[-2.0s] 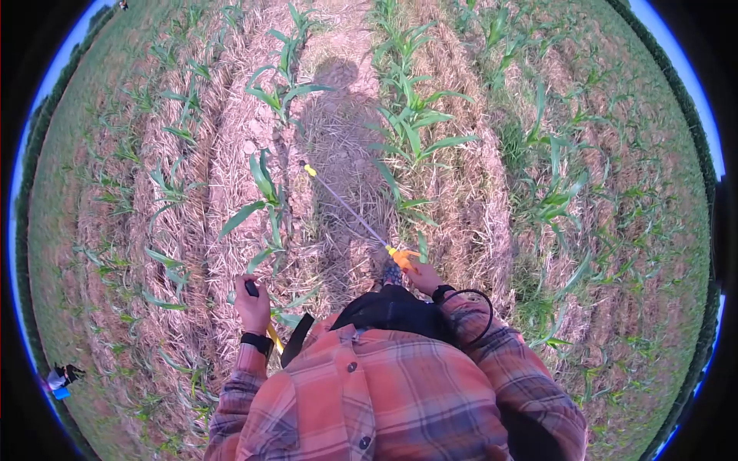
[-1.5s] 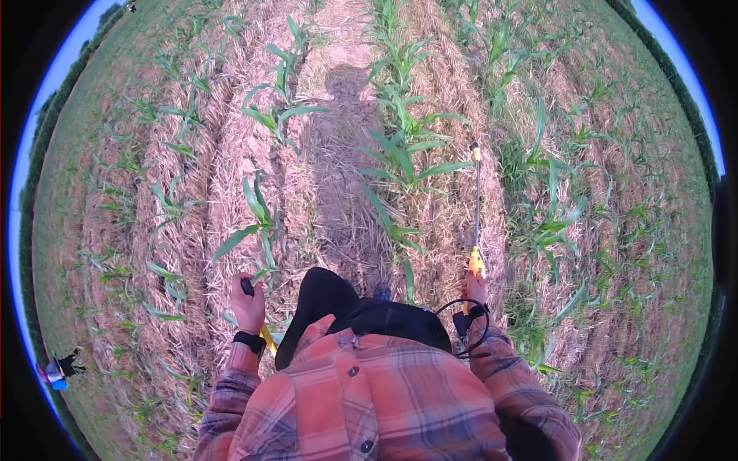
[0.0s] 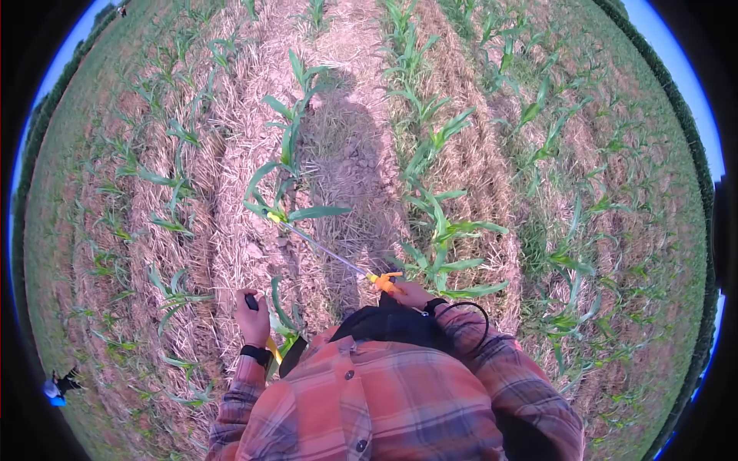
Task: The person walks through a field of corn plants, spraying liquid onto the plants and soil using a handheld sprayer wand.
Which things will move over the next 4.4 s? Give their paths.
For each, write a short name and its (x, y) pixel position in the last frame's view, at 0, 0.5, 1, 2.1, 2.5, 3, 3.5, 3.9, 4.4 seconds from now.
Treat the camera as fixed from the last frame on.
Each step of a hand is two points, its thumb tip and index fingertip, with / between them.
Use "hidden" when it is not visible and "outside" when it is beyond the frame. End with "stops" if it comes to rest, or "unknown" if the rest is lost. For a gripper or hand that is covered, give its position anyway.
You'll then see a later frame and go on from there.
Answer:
sprayer wand with orange handle: (340, 259) (463, 191) (524, 188) (323, 102) (372, 65) (449, 56) (465, 46) (392, 18) (319, 24)
yellow pump lever with black grip: (264, 330) (308, 252) (321, 195) (274, 110) (291, 67) (318, 33) (317, 17) (299, 15) (290, 17)
left hand: (258, 297)/(253, 293) (310, 217)/(304, 211) (326, 165)/(320, 159) (275, 96)/(270, 92) (291, 57)/(287, 53) (319, 25)/(316, 21) (320, 12)/(317, 10) (301, 10)/(299, 8) (291, 13)/(288, 12)
right hand: (389, 295)/(392, 293) (474, 246)/(472, 252) (508, 224)/(504, 228) (377, 112)/(380, 116) (405, 88)/(408, 94) (453, 80)/(452, 85) (459, 64)/(455, 68) (401, 34)/(401, 38) (358, 24)/(360, 27)

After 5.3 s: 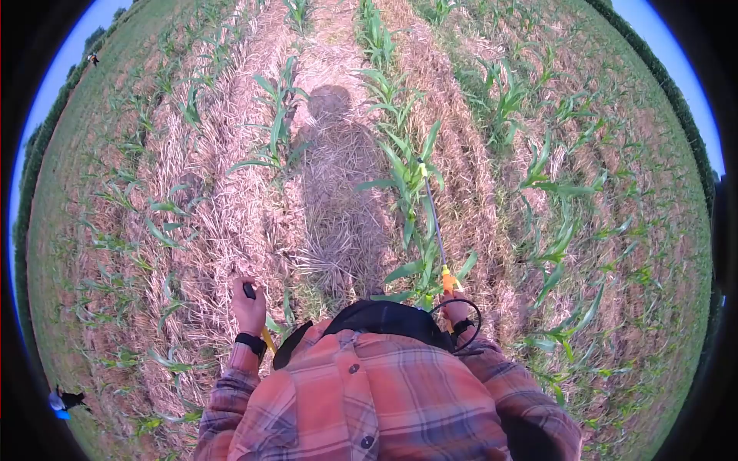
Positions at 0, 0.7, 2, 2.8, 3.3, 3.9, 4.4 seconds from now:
sprayer wand with orange handle: (438, 232) (478, 206) (310, 133) (452, 90) (399, 63) (296, 55) (309, 51)
yellow pump lever with black grip: (261, 320) (260, 254) (235, 135) (274, 81) (270, 69) (253, 53) (253, 43)
left hand: (258, 287)/(252, 283) (260, 223)/(256, 218) (238, 118)/(234, 114) (277, 70)/(274, 66) (273, 62)/(270, 58) (256, 47)/(253, 45) (254, 39)/(250, 38)
right hand: (444, 292)/(442, 299) (465, 251)/(461, 259) (356, 149)/(357, 151) (443, 117)/(440, 121) (401, 87)/(399, 92) (330, 55)/(333, 58) (340, 52)/(344, 56)

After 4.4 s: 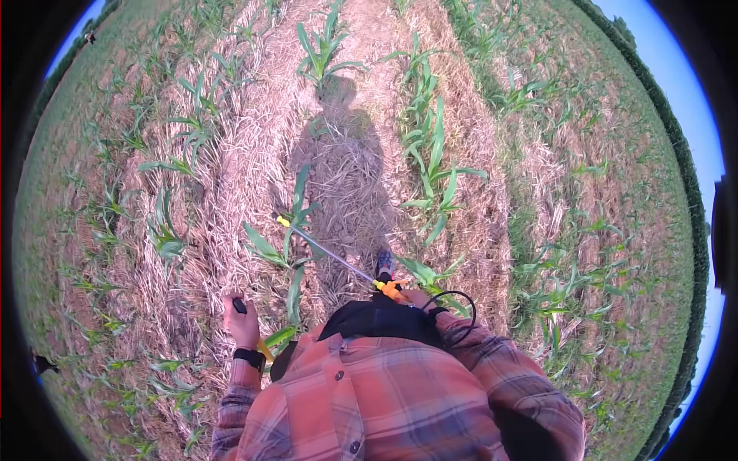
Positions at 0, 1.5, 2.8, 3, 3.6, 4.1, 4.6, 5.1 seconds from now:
sprayer wand with orange handle: (343, 262) (413, 131) (370, 88) (402, 83) (490, 80) (442, 53) (350, 41) (359, 30)
yellow pump lever with black grip: (254, 332) (306, 132) (293, 74) (316, 58) (349, 32) (346, 27) (328, 12) (329, 10)
left hand: (248, 302)/(241, 298) (308, 112)/(305, 106) (294, 62)/(290, 58) (319, 49)/(316, 45) (351, 25)/(349, 21) (346, 21)/(344, 18) (330, 8)/(327, 6) (331, 6)/(329, 4)
right hand: (395, 301)/(398, 299) (436, 174)/(438, 183) (409, 108)/(411, 113) (433, 110)/(435, 115) (482, 99)/(479, 101) (445, 74)/(443, 79) (392, 49)/(390, 54) (394, 39)/(393, 43)

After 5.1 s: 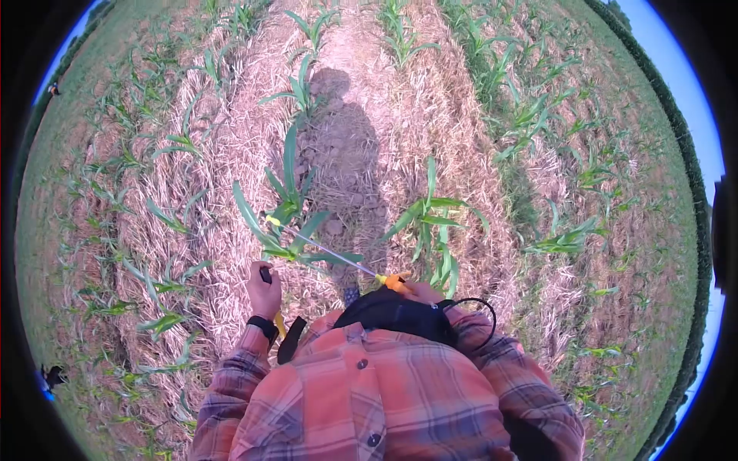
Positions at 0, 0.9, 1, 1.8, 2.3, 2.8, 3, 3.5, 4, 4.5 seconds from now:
sprayer wand with orange handle: (338, 256) (502, 194) (488, 177) (330, 157) (392, 111) (475, 110) (477, 108) (378, 57) (329, 57) (410, 47)
yellow pump lever with black grip: (274, 305) (269, 229) (288, 213) (278, 166) (298, 122) (257, 46) (280, 68) (277, 64) (292, 34) (322, 24)
left hand: (274, 272)/(267, 268) (268, 195)/(262, 190) (290, 182)/(284, 177) (269, 135)/(259, 129) (302, 102)/(298, 98) (262, 37)/(258, 33) (287, 55)/(284, 53) (283, 53)/(279, 51) (292, 26)/(290, 24) (325, 17)/(323, 14)
right hand: (401, 295)/(399, 291) (484, 228)/(479, 232) (479, 218)/(473, 222) (395, 177)/(394, 177) (422, 149)/(424, 153) (462, 140)/(460, 145) (461, 133)/(457, 139) (394, 82)/(396, 89) (373, 66)/(372, 71) (425, 70)/(427, 76)

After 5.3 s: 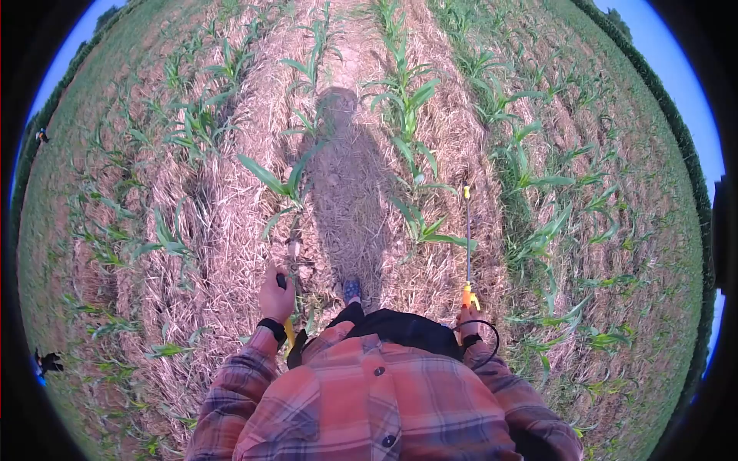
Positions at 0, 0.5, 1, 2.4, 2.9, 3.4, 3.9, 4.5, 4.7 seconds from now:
sprayer wand with orange handle: (468, 250) (328, 225) (326, 197) (451, 118) (345, 82) (342, 75) (432, 61) (461, 66) (430, 42)
yellow pump lever with black grip: (286, 312) (242, 276) (265, 222) (288, 116) (274, 104) (286, 78) (321, 46) (324, 33) (314, 29)
left hand: (288, 278)/(283, 274) (246, 244)/(239, 242) (266, 192)/(260, 188) (292, 99)/(289, 97) (275, 91)/(272, 89) (286, 67)/(282, 65) (325, 38)/(323, 36) (326, 27)/(325, 24) (316, 24)/(314, 22)
right hand: (465, 303)/(460, 311) (391, 260)/(396, 263) (386, 219)/(384, 222) (446, 151)/(443, 157) (380, 106)/(384, 114) (379, 95)/(382, 99) (437, 86)/(436, 92) (452, 86)/(449, 89) (428, 58)/(426, 63)

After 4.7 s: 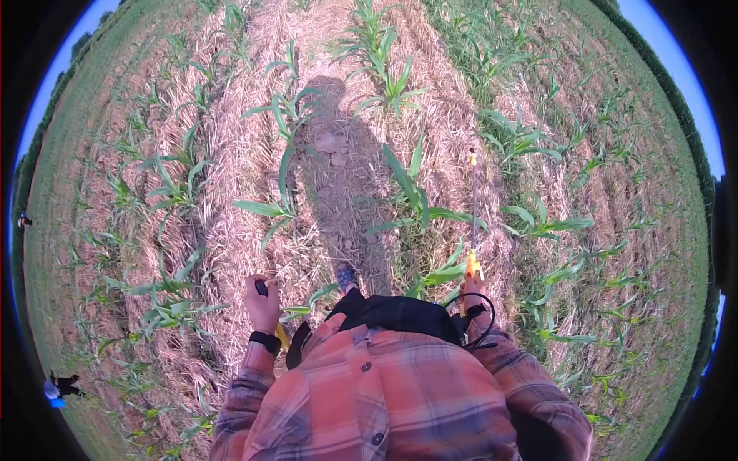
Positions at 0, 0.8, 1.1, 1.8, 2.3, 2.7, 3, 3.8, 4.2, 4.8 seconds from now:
sprayer wand with orange handle: (474, 219) (288, 228) (296, 205) (423, 123) (484, 121) (419, 79) (347, 70) (313, 64) (374, 44) (445, 39)
yellow pump lever with black grip: (273, 318) (239, 271) (235, 268) (262, 187) (258, 127) (273, 113) (260, 105) (252, 70) (277, 47) (292, 17)
left hand: (269, 286)/(264, 280) (238, 242)/(234, 239) (230, 240)/(226, 237) (261, 162)/(256, 158) (256, 106)/(251, 104) (274, 96)/(271, 95) (262, 90)/(259, 89) (251, 59)/(248, 58) (278, 39)/(276, 38) (294, 12)/(291, 11)
right hand: (469, 272)/(464, 279) (361, 246)/(365, 243) (356, 229)/(361, 227) (430, 169)/(430, 176) (471, 153)/(467, 158) (422, 115)/(420, 120) (372, 97)/(375, 104) (352, 75)/(356, 81) (392, 63)/(394, 69) (435, 53)/(433, 58)

